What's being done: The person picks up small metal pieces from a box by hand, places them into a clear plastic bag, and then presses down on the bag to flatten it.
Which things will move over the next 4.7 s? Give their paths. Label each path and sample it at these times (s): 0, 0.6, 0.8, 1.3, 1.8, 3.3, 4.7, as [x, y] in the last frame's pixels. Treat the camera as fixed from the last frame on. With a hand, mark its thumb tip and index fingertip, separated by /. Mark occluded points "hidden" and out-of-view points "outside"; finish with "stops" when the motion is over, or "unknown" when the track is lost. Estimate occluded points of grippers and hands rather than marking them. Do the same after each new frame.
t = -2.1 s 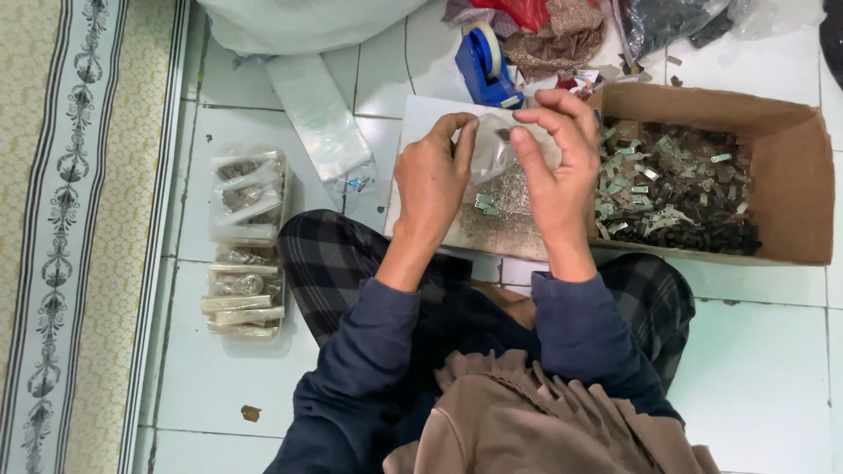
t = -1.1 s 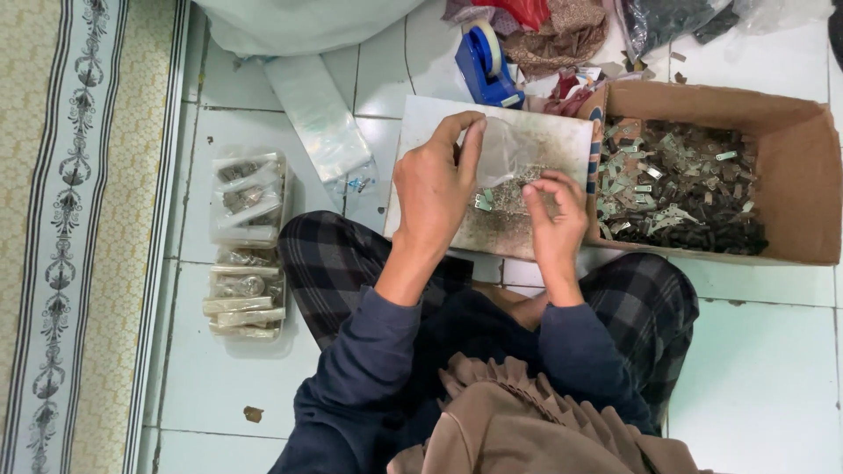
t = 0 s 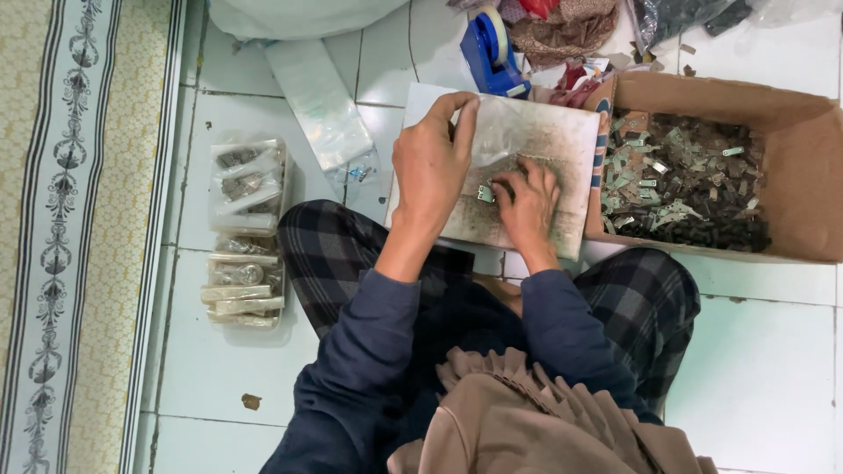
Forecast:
clear plastic bag: [491, 132] [495, 148] [500, 138] [497, 141] [492, 139] [483, 123] [495, 115]
left hand: [469, 104]/[470, 103] [474, 126]/[472, 123] [476, 113]/[477, 106] [470, 115]/[471, 112] [468, 110]/[470, 105] [460, 99]/[454, 93] [472, 78]/[476, 72]
right hand: [492, 185]/[497, 178] [501, 192]/[497, 180] [501, 202]/[501, 187] [502, 198]/[507, 177] [503, 193]/[507, 178] [487, 210]/[492, 205] [482, 200]/[489, 187]

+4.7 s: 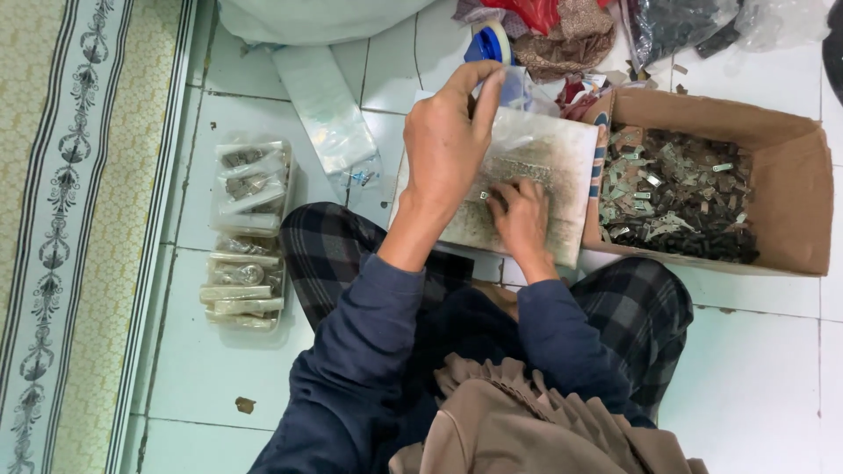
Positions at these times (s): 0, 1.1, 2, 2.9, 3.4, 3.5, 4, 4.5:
clear plastic bag: [514, 112] [501, 137] [500, 173] [495, 231] stops
left hand: [495, 76]/[497, 72] [459, 113]/[468, 107] [433, 164]/[437, 147] [467, 219]/[487, 196] [463, 219]/[478, 195] [463, 215]/[477, 193] stops
right hand: [486, 201]/[493, 189] [540, 140]/[539, 116] [517, 151]/[501, 144] [496, 196]/[494, 183] [483, 200]/[483, 173] [491, 198]/[495, 168] [488, 200]/[485, 177] [497, 168]/[507, 156]

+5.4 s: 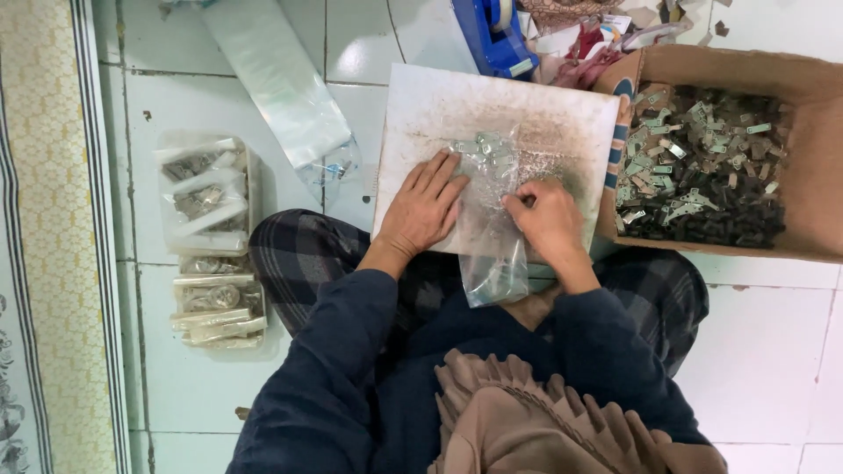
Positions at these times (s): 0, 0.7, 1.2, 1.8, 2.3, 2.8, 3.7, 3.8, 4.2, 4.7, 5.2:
left hand: [460, 195]/[467, 173] [455, 192]/[471, 178] [455, 189]/[469, 172] [461, 189]/[470, 170] [456, 186]/[469, 168] [455, 184]/[468, 166] [460, 183]/[472, 165] [471, 187]/[481, 158] [473, 183]/[484, 152] [472, 185]/[489, 153] [472, 181]/[483, 142]
right hand: [506, 200]/[521, 200] [511, 188]/[517, 171] [500, 171]/[501, 159] [521, 167]/[527, 140] [474, 169]/[476, 130] [471, 168]/[471, 136] [508, 183]/[524, 139] [501, 188]/[517, 142] [498, 189]/[509, 146] [494, 183]/[506, 150] [495, 183]/[503, 143]

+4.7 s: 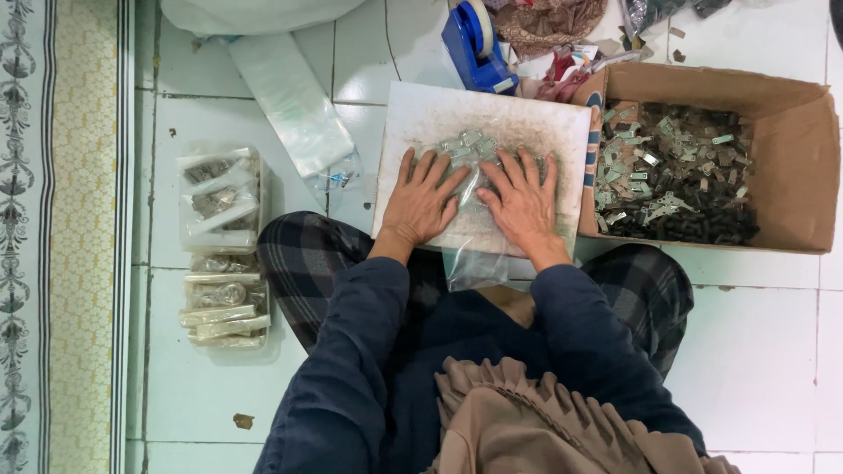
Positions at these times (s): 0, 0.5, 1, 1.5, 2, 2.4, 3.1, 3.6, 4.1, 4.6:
clear plastic bag: [473, 211] [473, 209] [473, 209] [473, 209] [469, 200] [466, 202] [466, 204] [461, 190] [460, 190] [466, 193]
left hand: [456, 196]/[469, 165] [456, 193]/[464, 157] [456, 192]/[459, 152] [457, 191]/[459, 152] [456, 190]/[458, 152] [454, 193]/[460, 159] [487, 229]/[506, 198] [484, 218]/[500, 185] stops
right hand: [476, 191]/[484, 164] [476, 191]/[482, 157] [477, 191]/[481, 157] [477, 189]/[481, 157] [478, 246]/[469, 223] [513, 269]/[506, 262] [486, 270]/[483, 274] [499, 288]/[498, 281] [484, 263]/[489, 251] [500, 276]/[492, 277]

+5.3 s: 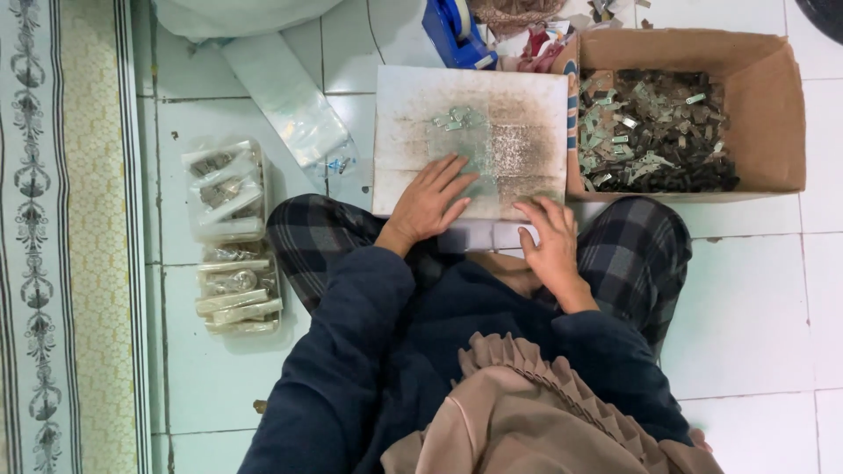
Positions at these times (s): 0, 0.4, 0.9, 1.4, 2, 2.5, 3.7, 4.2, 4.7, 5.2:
clear plastic bag: [461, 174] [462, 183] [470, 188] [464, 176] [464, 177] [467, 175] [467, 175] [465, 171] stops
left hand: [470, 202]/[478, 172] [432, 233]/[461, 220] [447, 226]/[449, 198] [439, 197]/[429, 176] [439, 196]/[436, 180] [479, 197]/[473, 166] [454, 208]/[449, 172] [471, 220]/[475, 189] [464, 205]/[471, 195] [467, 204]/[468, 202]
right hand: [520, 229]/[515, 203] [502, 233]/[481, 210] [492, 214]/[490, 204] [491, 198]/[499, 178] [492, 199]/[491, 185] [490, 197]/[488, 182] [484, 189]/[475, 167] [487, 189]/[478, 164] [478, 191]/[479, 162] [476, 188]/[480, 164]

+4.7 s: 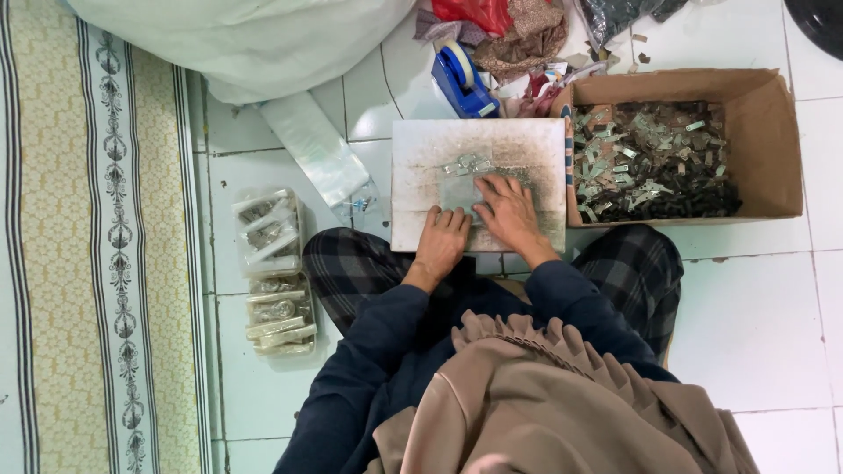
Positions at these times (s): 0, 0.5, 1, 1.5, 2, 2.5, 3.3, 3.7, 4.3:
left hand: [464, 223]/[470, 213] [465, 223]/[466, 221] [466, 222]/[461, 213] [459, 196]/[453, 191] [457, 192]/[453, 189] [455, 191]/[451, 189] [468, 219]/[470, 194] stops
right hand: [476, 209]/[476, 182] [473, 207]/[477, 185] [471, 210]/[478, 187] [484, 200]/[495, 200] [483, 186]/[486, 187] [476, 189]/[488, 188] [478, 187]/[491, 188] [478, 186]/[491, 185] [468, 207]/[466, 186]

